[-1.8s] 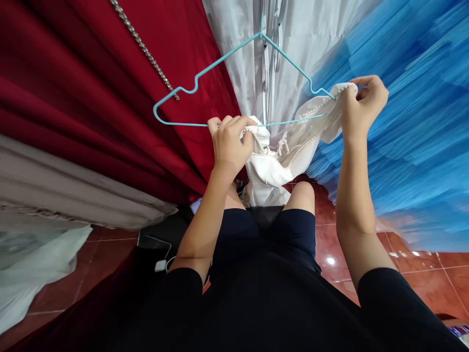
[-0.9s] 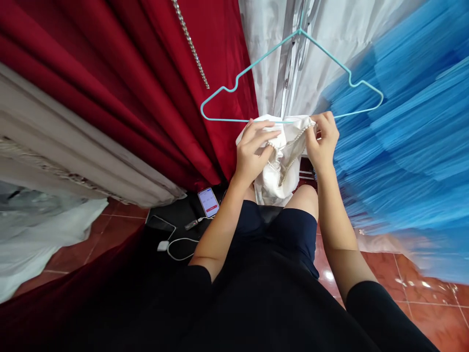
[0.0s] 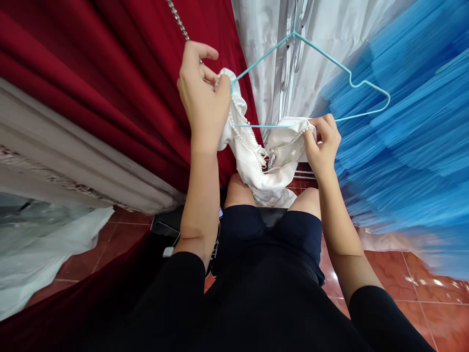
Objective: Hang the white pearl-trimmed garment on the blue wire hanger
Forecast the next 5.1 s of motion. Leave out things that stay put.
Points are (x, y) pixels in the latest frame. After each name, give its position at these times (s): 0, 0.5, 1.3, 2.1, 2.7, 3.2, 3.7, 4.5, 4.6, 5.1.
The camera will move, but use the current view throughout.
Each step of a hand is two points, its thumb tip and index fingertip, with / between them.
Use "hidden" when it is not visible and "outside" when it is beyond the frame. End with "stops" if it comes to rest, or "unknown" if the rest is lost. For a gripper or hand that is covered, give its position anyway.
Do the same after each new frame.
light blue wire hanger: (293, 86) (291, 85) (282, 86) (284, 86) (286, 85) (286, 84) (283, 82) (274, 85) stops
white pearl-trimmed garment: (264, 164) (275, 154) (281, 157) (277, 161) (283, 162) (276, 157) (261, 147) (275, 160) (275, 161) (286, 158)
left hand: (223, 77)/(217, 62) (285, 126)/(295, 129) (271, 129)/(284, 131) (278, 134)/(288, 135) (283, 138)/(293, 128) (242, 115)/(231, 101) (176, 97)/(181, 86) (261, 129)/(270, 123) (261, 129)/(273, 127) (261, 128)/(275, 126)
right hand: (306, 126)/(302, 131) (307, 130)/(302, 127) (384, 89)/(391, 80) (284, 133)/(280, 126) (289, 131)/(291, 126) (285, 126)/(280, 125) (278, 122)/(277, 123) (271, 125)/(270, 127) (273, 127)/(273, 129) (325, 104)/(345, 84)

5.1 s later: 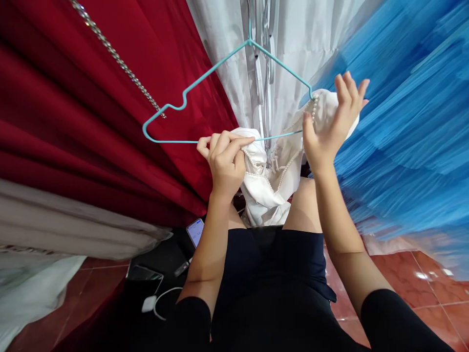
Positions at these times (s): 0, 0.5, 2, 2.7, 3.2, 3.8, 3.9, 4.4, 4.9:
light blue wire hanger: (245, 96) (256, 97) (267, 97) (258, 96) (258, 97) (257, 95) (259, 94) (258, 92) (258, 91)
white pearl-trimmed garment: (273, 178) (279, 177) (249, 183) (257, 183) (261, 172) (259, 174) (259, 176) (258, 176) (255, 175)
left hand: (239, 148)/(254, 143) (239, 144)/(253, 141) (197, 118)/(187, 99) (243, 144)/(258, 142) (246, 146)/(259, 144) (247, 143)/(259, 141) (247, 143)/(259, 142) (247, 141)/(257, 140) (236, 144)/(242, 129)
right hand: (306, 113)/(325, 90) (367, 116)/(367, 113) (277, 142)/(274, 142) (339, 138)/(345, 129) (363, 88)/(368, 69) unknown

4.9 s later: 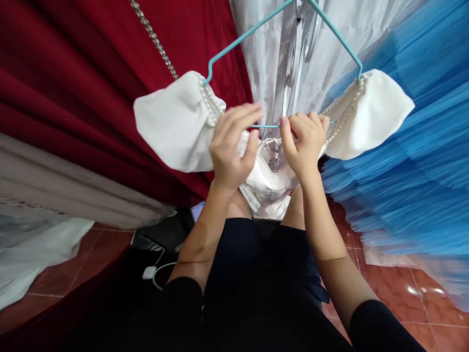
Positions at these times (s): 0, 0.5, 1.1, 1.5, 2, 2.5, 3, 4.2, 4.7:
light blue wire hanger: (292, 66) (297, 70) (276, 68) (291, 72) (281, 68) (282, 72) (286, 71) (299, 74) (298, 70)
white pearl-trimmed garment: (270, 168) (271, 160) (273, 172) (282, 175) (288, 173) (290, 168) (277, 170) (260, 179) (269, 172)
left hand: (256, 130)/(266, 113) (173, 80)/(191, 82) (244, 140)/(245, 133) (264, 131)/(271, 132) (259, 128)/(264, 131) (255, 127)/(260, 131) (260, 128)/(266, 131) (211, 90)/(209, 67) (252, 111)/(266, 132)
right hand: (283, 116)/(286, 138) (280, 121)/(291, 134) (263, 118)/(274, 131) (278, 127)/(281, 134) (353, 97)/(363, 65) (402, 106)/(398, 95) (314, 136)/(301, 121) (319, 136)/(307, 129) (316, 142)/(304, 130)

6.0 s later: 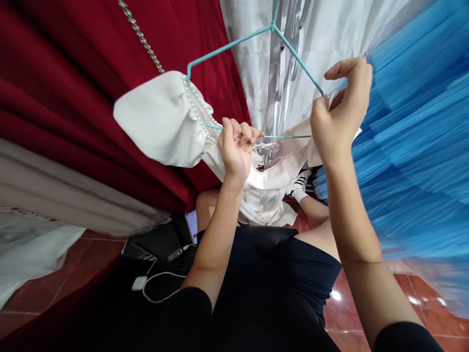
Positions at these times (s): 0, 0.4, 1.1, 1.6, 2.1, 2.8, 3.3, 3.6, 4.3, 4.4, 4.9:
light blue wire hanger: (262, 84) (264, 87) (274, 90) (278, 84) (269, 84) (265, 87) (276, 91) (285, 90) (281, 83) stops
white pearl-trimmed garment: (260, 174) (260, 178) (266, 174) (257, 164) (275, 177) (277, 175) (287, 177) (291, 175) (266, 172) (263, 182) (244, 181)
left hand: (222, 107)/(236, 140) (231, 113)/(239, 142) (218, 120)/(202, 84) (145, 84)/(151, 86) (262, 138)/(268, 135) (258, 136)/(259, 138) (264, 138)/(265, 140) (273, 139)/(274, 141) (256, 153)/(263, 145) (230, 160)/(231, 153) (148, 116)/(141, 103)
right hand: (328, 101)/(330, 85) (267, 137)/(265, 141) (272, 136)/(274, 139) (278, 132)/(279, 136) (273, 137)/(271, 138) (348, 105)/(337, 101) (459, 90)/(373, 103) unknown

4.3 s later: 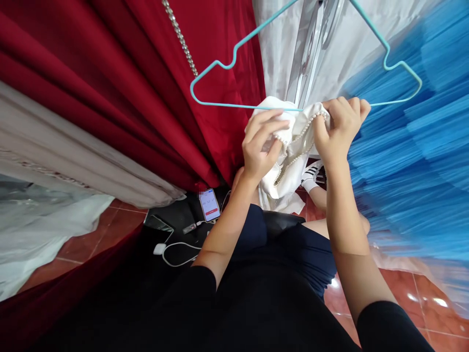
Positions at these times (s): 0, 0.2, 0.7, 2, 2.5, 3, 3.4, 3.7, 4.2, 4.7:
light blue wire hanger: (311, 54) (310, 57) (310, 55) (327, 58) (320, 56) (308, 58) (305, 58) (310, 55) (309, 55) (302, 54)
white pearl-trimmed garment: (284, 156) (280, 167) (261, 164) (300, 155) (297, 155) (291, 152) (290, 154) (294, 154) (286, 158) (281, 159)
left hand: (276, 135)/(285, 126) (247, 141)/(249, 134) (169, 90)/(163, 74) (298, 117)/(311, 121) (292, 115)/(303, 121) (284, 113)/(296, 116) (280, 112)/(292, 115) (285, 113)/(299, 116) (288, 110)/(297, 116) (274, 96)/(276, 91)

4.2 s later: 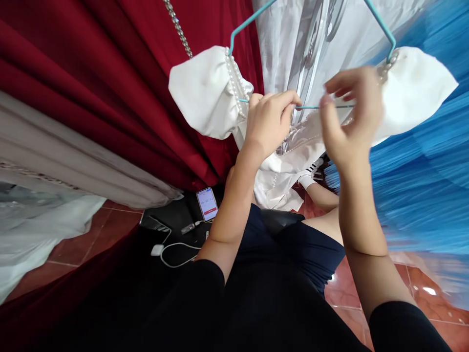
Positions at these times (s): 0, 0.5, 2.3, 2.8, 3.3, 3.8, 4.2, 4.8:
light blue wire hanger: (314, 47) (308, 46) (306, 45) (294, 44) (308, 48) (315, 48) (318, 52) (320, 51)
white pearl-trimmed garment: (287, 156) (283, 158) (297, 158) (300, 157) (304, 158) (310, 167) (288, 158) (265, 167)
left hand: (290, 106)/(300, 112) (278, 91)/(280, 85) (280, 116)/(290, 109) (275, 114)/(281, 114) (280, 117)/(287, 117) (285, 117)/(292, 116) (286, 121)/(296, 117) (179, 107)/(177, 92)
right hand: (327, 98)/(324, 99) (298, 110)/(297, 113) (319, 113)/(320, 94) (390, 86)/(378, 81) (426, 94)/(427, 84) (394, 125)/(397, 119) (312, 119)/(305, 115) (313, 113)/(314, 115)

